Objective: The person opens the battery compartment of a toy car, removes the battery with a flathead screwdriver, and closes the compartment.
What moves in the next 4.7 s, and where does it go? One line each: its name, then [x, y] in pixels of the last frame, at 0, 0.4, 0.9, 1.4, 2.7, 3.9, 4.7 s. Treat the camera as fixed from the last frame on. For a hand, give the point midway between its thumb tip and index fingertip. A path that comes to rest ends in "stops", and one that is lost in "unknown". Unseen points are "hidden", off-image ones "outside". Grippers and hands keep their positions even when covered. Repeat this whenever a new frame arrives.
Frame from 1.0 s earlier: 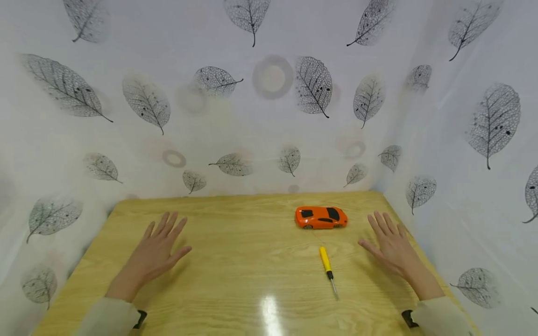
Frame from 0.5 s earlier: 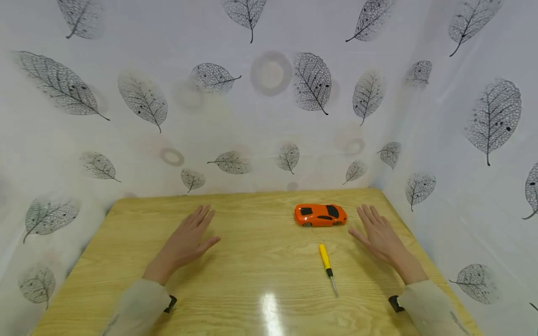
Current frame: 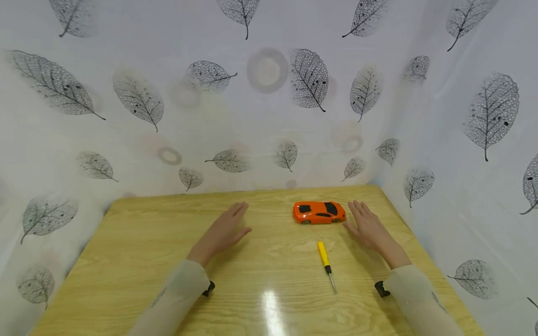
orange toy car: [319, 213] [319, 213] [319, 213] [313, 213] [286, 213] [260, 215] [251, 215]
left hand: [248, 217] [278, 212] [289, 211] [293, 209] [269, 214] [241, 213] [233, 214]
right hand: [347, 214] [344, 211] [343, 209] [333, 211] [307, 212] [281, 213] [274, 213]

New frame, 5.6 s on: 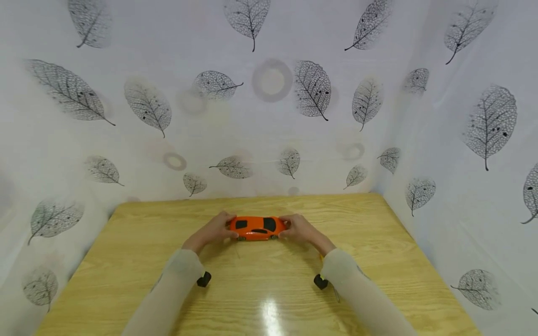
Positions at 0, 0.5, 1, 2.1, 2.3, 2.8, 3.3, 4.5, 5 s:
orange toy car: [256, 228] [257, 233] [257, 237] [259, 249] [259, 251] [260, 254] stops
left hand: [237, 226] [237, 231] [237, 236] [237, 249] [237, 251] [237, 255] stops
right hand: [278, 228] [279, 233] [280, 238] [282, 249] [282, 251] [282, 254] stops

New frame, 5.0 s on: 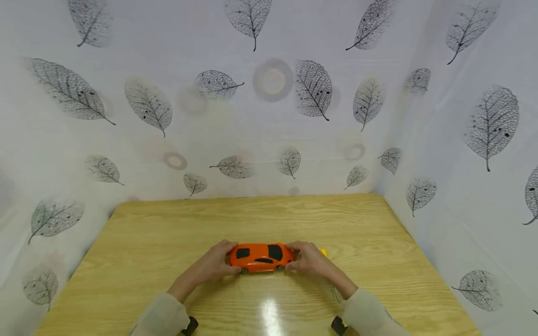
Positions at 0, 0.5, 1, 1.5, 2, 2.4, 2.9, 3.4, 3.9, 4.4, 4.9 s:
orange toy car: [261, 258] [261, 256] [263, 247] [262, 241] [263, 235] stops
left hand: [239, 258] [240, 253] [241, 244] [241, 236] [240, 235] [239, 231] [240, 227] [237, 231] [236, 231] [237, 227] [239, 224]
right hand: [284, 258] [285, 257] [287, 248] [288, 241] [289, 238] [290, 233] [290, 229] [289, 229] [289, 229] [291, 225] [291, 223]

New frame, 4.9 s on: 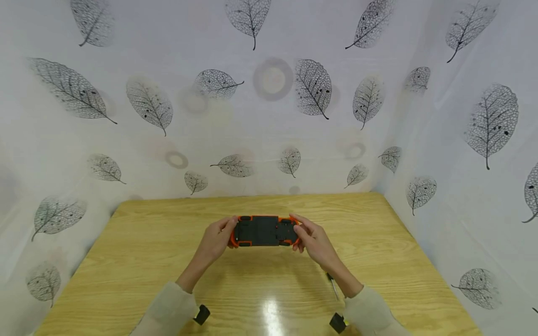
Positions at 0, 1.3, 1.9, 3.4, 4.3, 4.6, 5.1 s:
left hand: [239, 222] [244, 234] [245, 237] stops
right hand: [291, 221] [286, 235] [287, 235] [282, 233] [277, 240] [276, 236] [276, 230]

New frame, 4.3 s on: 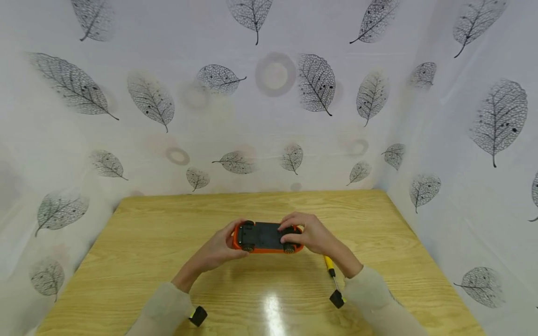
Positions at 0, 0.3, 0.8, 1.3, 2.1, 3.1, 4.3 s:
black battery cover: [267, 235] [267, 235] [266, 233] [267, 231] [267, 229] [302, 209] [339, 208]
right hand: [279, 237] [279, 233] [278, 228] [277, 227] [274, 227] [309, 210] [344, 210]

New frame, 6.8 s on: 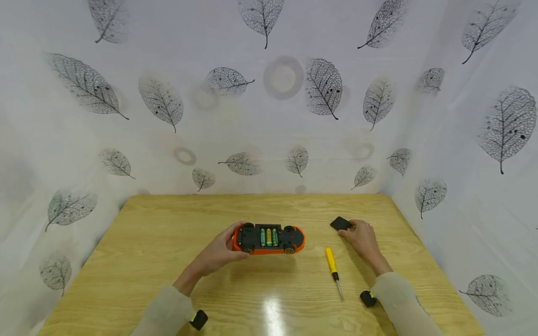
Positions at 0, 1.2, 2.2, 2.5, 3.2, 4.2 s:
yellow-handled screwdriver: [335, 273] [335, 273] [335, 273] [334, 273] [336, 273] [339, 240]
right hand: [344, 227] [340, 234] [328, 250] [326, 255] [326, 256] [337, 221]

